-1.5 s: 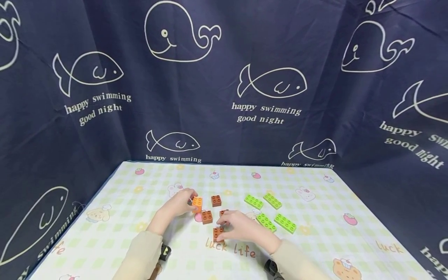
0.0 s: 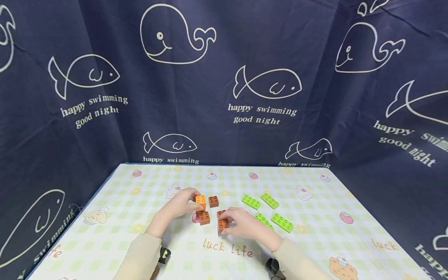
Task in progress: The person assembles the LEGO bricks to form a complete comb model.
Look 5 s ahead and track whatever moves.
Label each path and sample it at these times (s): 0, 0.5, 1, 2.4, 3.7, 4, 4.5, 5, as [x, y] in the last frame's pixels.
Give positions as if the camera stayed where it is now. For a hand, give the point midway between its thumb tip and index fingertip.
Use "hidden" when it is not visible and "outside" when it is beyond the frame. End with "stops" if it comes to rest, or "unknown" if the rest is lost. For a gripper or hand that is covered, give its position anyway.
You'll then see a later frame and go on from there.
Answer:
orange square brick: [201, 202] [209, 205] [218, 210] [237, 221] [238, 227] [239, 228] stops
brown square brick: [223, 225] [232, 221] [242, 219] [256, 215] [243, 216] [241, 218] stops
left hand: [206, 204] [215, 208] [224, 214] [243, 225] [243, 231] stops
right hand: [224, 227] [234, 222] [243, 221] [258, 217] [247, 219] [243, 220] [241, 222] [241, 223]

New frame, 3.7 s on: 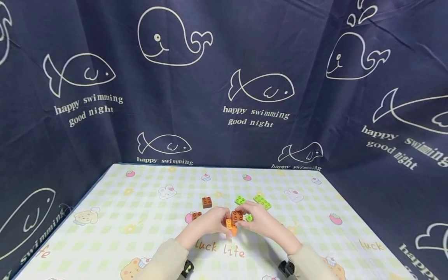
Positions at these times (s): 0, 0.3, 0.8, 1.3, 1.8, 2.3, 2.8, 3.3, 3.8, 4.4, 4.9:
right hand: [240, 219] [236, 220] [235, 222] [234, 223] [235, 224] [235, 223] [234, 224] [235, 223] [242, 220] [251, 214] [256, 215]

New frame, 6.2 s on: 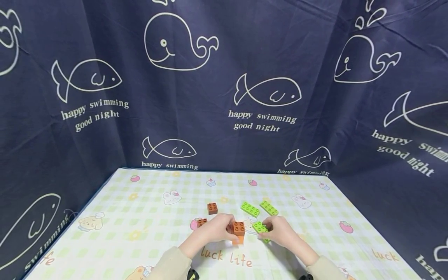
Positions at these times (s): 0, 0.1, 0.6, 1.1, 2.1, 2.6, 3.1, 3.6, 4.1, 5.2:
lime green flat plate: [261, 229] [261, 229] [259, 230] [259, 230] [257, 227] [259, 221] [258, 217] [256, 215] [253, 215] [245, 221]
right hand: [264, 232] [264, 232] [263, 234] [263, 234] [262, 230] [262, 224] [262, 218] [260, 216] [255, 216] [248, 223]

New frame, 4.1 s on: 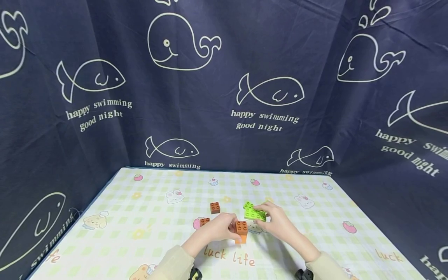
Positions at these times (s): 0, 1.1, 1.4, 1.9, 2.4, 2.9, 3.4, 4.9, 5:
lime green flat plate: [255, 215] [248, 221] [248, 222] stops
right hand: [258, 215] [251, 222] [250, 223] [250, 224] [250, 225] [249, 226] stops

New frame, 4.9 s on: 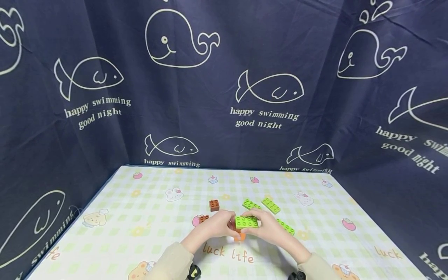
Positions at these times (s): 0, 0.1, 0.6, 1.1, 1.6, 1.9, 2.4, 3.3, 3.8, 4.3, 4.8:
left hand: [243, 234] [243, 234] [243, 234] [243, 233] [239, 225] [234, 219] [221, 216] [212, 220] stops

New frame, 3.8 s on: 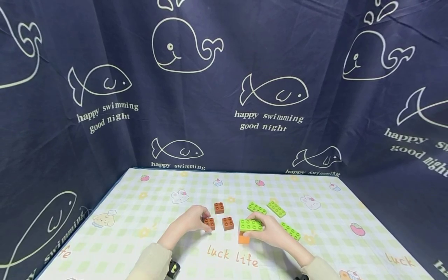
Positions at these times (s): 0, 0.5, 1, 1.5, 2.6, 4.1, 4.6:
brown square brick: [209, 223] [209, 223] [210, 221] [215, 219] [226, 214] [244, 217] [245, 218]
left hand: [215, 226] [214, 228] [214, 225] [219, 222] [230, 215] [246, 219] [249, 220]

